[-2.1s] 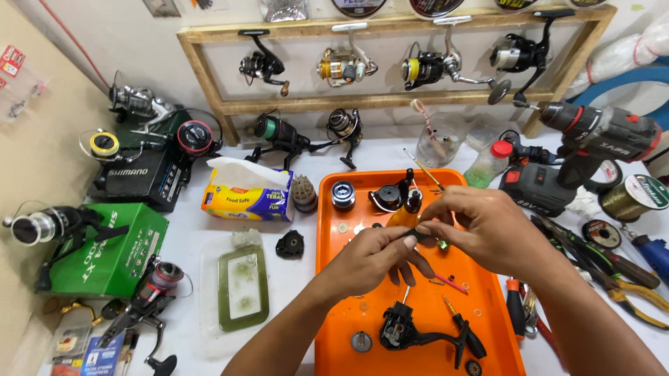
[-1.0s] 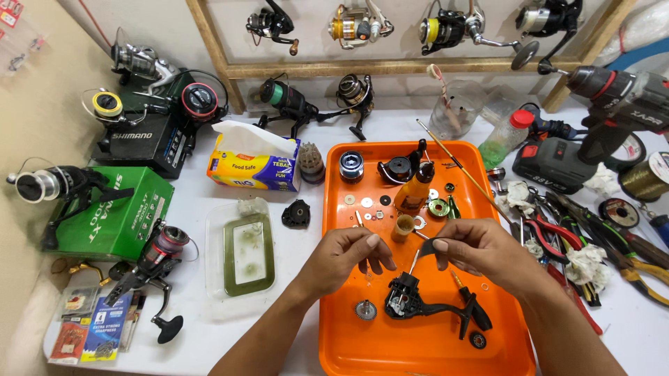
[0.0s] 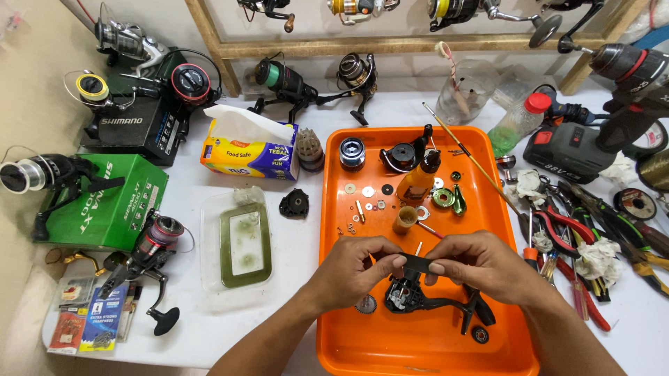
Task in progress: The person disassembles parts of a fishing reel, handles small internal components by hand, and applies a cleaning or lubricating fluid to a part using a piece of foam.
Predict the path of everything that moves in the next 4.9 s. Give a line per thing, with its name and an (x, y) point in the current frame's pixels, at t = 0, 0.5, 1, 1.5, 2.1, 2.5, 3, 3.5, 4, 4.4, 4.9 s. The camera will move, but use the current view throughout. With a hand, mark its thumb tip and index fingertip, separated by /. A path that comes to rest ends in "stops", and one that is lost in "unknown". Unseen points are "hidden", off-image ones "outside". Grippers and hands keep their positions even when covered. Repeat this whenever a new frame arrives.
small piece of dark sandpaper: (417, 264) (419, 259) (486, 199) (499, 202) (507, 205) (464, 249) hidden hidden hidden hidden hidden
left hand: (406, 259)/(405, 268) (403, 260)/(398, 262) (383, 242)/(371, 250) (350, 218)/(350, 209) (337, 206)/(334, 205) (354, 221)/(351, 214) (394, 274)/(383, 255) (405, 307)/(400, 274) (393, 304)/(396, 255) (390, 303)/(398, 259) (389, 303)/(393, 256)
right hand: (432, 268)/(426, 269) (430, 265)/(433, 275) (496, 203)/(485, 203) (486, 206)/(485, 192) (498, 207)/(486, 202) (443, 260)/(441, 245) (433, 315)/(447, 308) (432, 318)/(446, 312) (438, 309)/(448, 301) (432, 306)/(438, 296) (433, 305)/(441, 294)

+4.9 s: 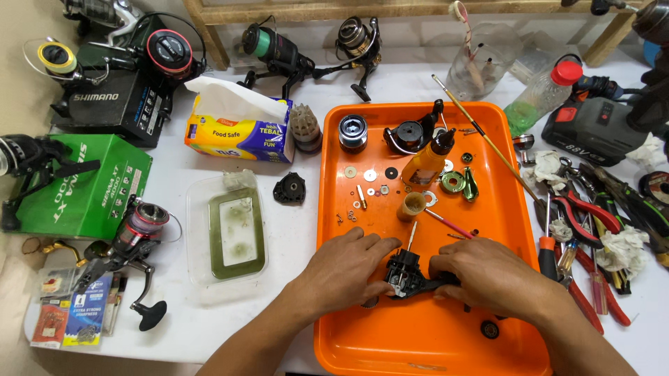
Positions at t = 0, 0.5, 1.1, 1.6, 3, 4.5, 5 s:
black open reel body with shaft: (405, 275) (404, 274) (401, 275) (402, 276) (405, 291) stops
small silver metal ring: hidden hidden hidden hidden (423, 237) (416, 268) (421, 267)
left hand: (391, 295)/(396, 245) (393, 290)/(392, 243) (397, 291)/(393, 245) (400, 279)/(389, 241) (410, 252)/(409, 244) (417, 277)/(413, 268) (413, 279)/(421, 270)
right hand: (439, 297)/(447, 285) (432, 294)/(439, 284) (445, 280)/(443, 250) (445, 184)/(449, 174) (421, 245)/(428, 225) (419, 280)/(425, 272) (425, 271)/(428, 269)

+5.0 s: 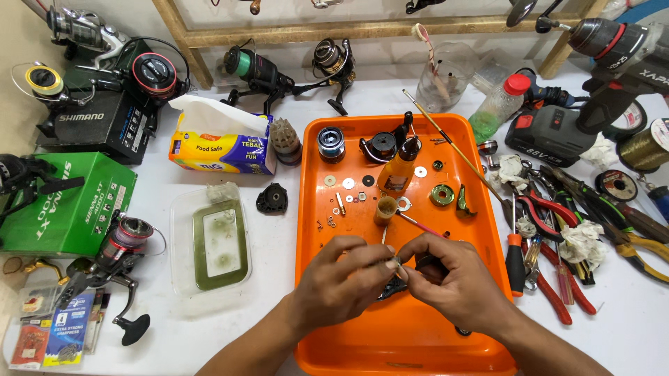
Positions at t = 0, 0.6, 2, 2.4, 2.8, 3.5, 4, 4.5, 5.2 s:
small piece of dark sandpaper: hidden hidden hidden (398, 278) (390, 275) (419, 276) (417, 279) (402, 247) (414, 260)
small silver metal ring: (394, 265) (383, 267) (377, 263) (383, 269) (383, 268) (382, 269) (384, 270) (386, 268) (389, 267)
left hand: (385, 275)/(391, 266) (378, 272)/(380, 259) (374, 261)/(382, 254) (379, 268)/(386, 260) (380, 267)/(386, 260) (380, 267)/(385, 261) (381, 270)/(386, 264) (384, 272)/(384, 259) (388, 271)/(387, 261)
right hand: (399, 270)/(402, 268) (419, 281)/(408, 269) (394, 278)/(382, 266) (411, 277)/(400, 270) (411, 274)/(392, 267) (406, 278)/(388, 270) (403, 283)/(388, 276) (416, 260)/(397, 246) (404, 270)/(401, 254)

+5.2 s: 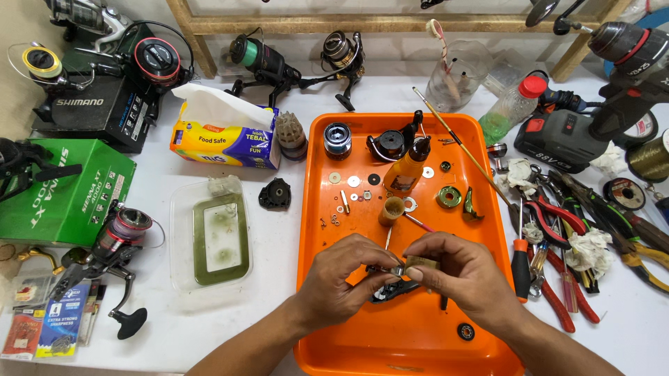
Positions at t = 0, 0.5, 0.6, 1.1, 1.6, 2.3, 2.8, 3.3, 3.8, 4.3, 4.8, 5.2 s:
small silver metal ring: (398, 270) (398, 272) (398, 272) (396, 271) (397, 271) (397, 275) (397, 274) (397, 273) (385, 260) (378, 257) (205, 233) (217, 231)
left hand: (397, 275)/(396, 265) (393, 271)/(398, 265) (393, 270)/(398, 263) (391, 270)/(396, 265) (389, 270)/(394, 263) (391, 273)/(396, 268) (392, 274)/(395, 267) (391, 273)/(394, 266) (379, 264)/(381, 252) (372, 260)/(376, 252) (207, 238)/(199, 235) (215, 234)/(212, 232)
right hand: (411, 273)/(407, 256) (410, 273)/(415, 268) (407, 273)/(413, 271) (406, 274)/(416, 274) (405, 275)/(415, 275) (405, 278)/(417, 276) (406, 276)/(417, 276) (405, 276)/(416, 275) (413, 257)/(421, 263) (408, 259)/(410, 259) (319, 243)/(320, 242) (259, 232)/(264, 230)

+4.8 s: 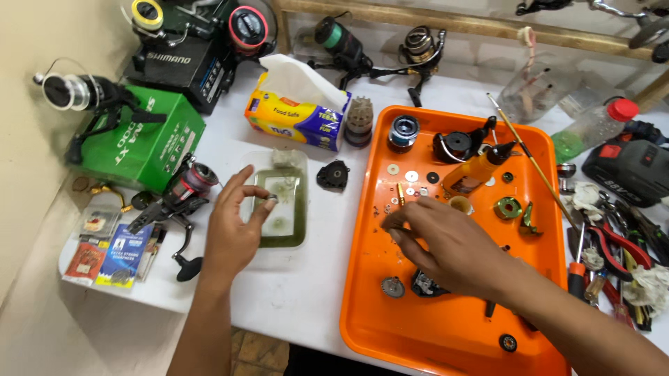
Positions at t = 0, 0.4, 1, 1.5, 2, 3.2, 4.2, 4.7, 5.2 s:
small silver metal ring: (272, 197) (287, 197) (302, 181) (312, 180) (391, 199) (435, 238) (438, 252) stops
clear plastic tub of green fluid: (278, 207) (278, 207) (301, 211) stops
left hand: (273, 202)/(266, 199) (285, 199)/(281, 198) (302, 186)/(298, 181) (308, 185)/(304, 181) (388, 197)/(391, 189) (433, 239)/(433, 232) (439, 251)/(439, 245) stops
right hand: (392, 227)/(391, 226) (327, 206)/(331, 205) (314, 193)/(323, 189) (341, 186)/(339, 181) (446, 212)/(434, 213) (442, 247)/(459, 253) (438, 257)/(452, 264) stops

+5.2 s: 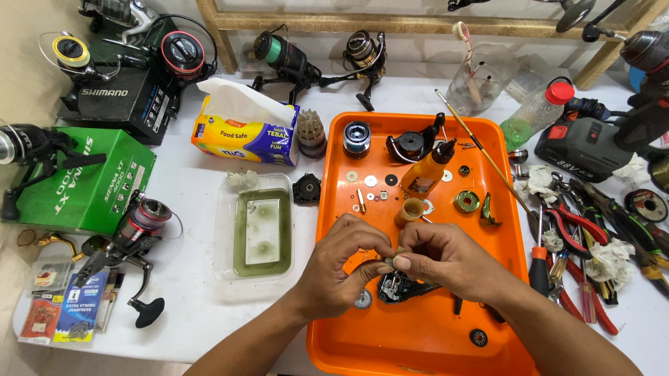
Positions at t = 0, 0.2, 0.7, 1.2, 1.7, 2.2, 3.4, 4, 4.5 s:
small piece of dark sandpaper: (397, 255) (397, 254) (397, 255) (409, 244) (408, 273) (412, 266) (409, 269) (410, 273) (401, 272)
small silver metal ring: (389, 261) (388, 260) (388, 260) (382, 260) (387, 266) (387, 270) (387, 276) stops
left hand: (389, 263)/(390, 255) (389, 262)/(388, 254) (389, 261)/(386, 254) (380, 261)/(380, 255) (383, 268)/(385, 258) (384, 270)/(389, 259) (387, 274)/(392, 268) stops
right hand: (396, 261)/(414, 265) (396, 259)/(414, 265) (396, 259)/(416, 264) (411, 245)/(417, 257) (403, 279)/(407, 269) (395, 276)/(400, 253) (393, 275)/(406, 270) (390, 281)/(409, 274) (389, 279)/(403, 265)

